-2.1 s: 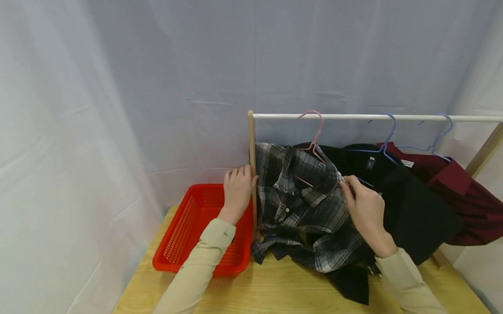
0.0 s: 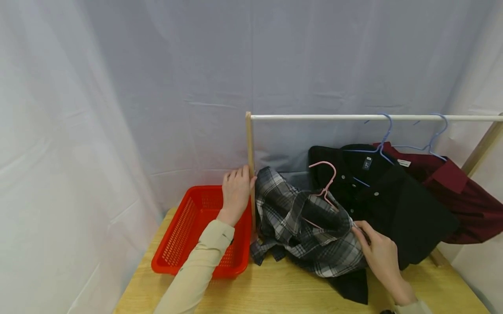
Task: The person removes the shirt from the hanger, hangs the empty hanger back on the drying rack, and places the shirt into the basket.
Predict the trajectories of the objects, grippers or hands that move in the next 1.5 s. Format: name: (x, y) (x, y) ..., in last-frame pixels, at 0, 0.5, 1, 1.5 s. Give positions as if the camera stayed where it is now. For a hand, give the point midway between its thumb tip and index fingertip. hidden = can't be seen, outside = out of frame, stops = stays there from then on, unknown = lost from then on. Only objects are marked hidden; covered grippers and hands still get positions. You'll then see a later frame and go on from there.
pink wire hanger: (325, 197) (325, 205) stops
right hand: (343, 225) (344, 233) stops

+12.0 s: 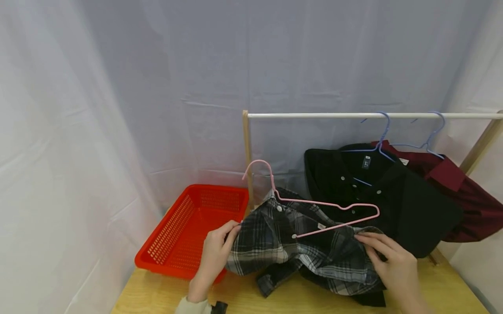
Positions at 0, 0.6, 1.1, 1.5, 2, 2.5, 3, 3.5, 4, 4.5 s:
gray plaid shirt: (303, 244) (297, 248) (302, 256) (302, 258) (303, 259) (299, 258) (300, 258) (300, 257) (300, 258) (304, 258)
pink wire hanger: (280, 199) (280, 202) (289, 212) (291, 214) (295, 210) (322, 199) (346, 197) (385, 184) (374, 181) (347, 173)
left hand: (236, 227) (237, 229) (242, 234) (243, 236) (244, 236) (232, 228) (229, 227) (226, 224) (230, 227) (236, 235)
right hand: (346, 235) (332, 245) (336, 222) (326, 225) (334, 223) (363, 218) (388, 219) (425, 219) (415, 213) (385, 202)

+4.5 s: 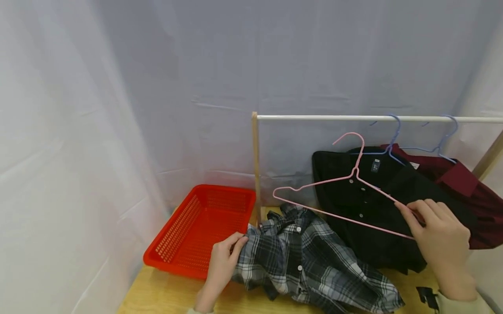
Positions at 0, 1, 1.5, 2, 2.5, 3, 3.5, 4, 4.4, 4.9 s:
pink wire hanger: (354, 176) (321, 141) (311, 152) (313, 151) (302, 150) stops
left hand: (242, 236) (246, 240) (245, 241) (247, 240) (249, 239) (253, 235) (274, 251) (265, 259) (265, 268) (267, 274)
right hand: (393, 206) (355, 166) (340, 177) (343, 178) (342, 187) (327, 222) (315, 259) (320, 277) (319, 289) (320, 287)

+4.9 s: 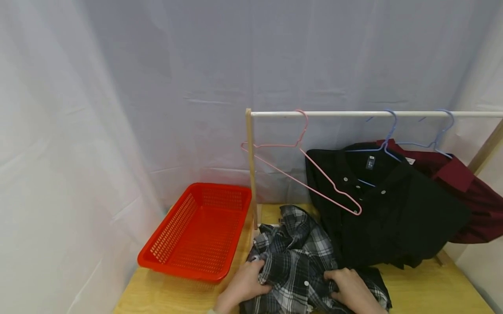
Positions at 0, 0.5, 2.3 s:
gray plaid shirt: (300, 266) (300, 258) (288, 264)
left hand: (264, 272) (264, 248) (263, 268)
right hand: (317, 284) (319, 262) (302, 260)

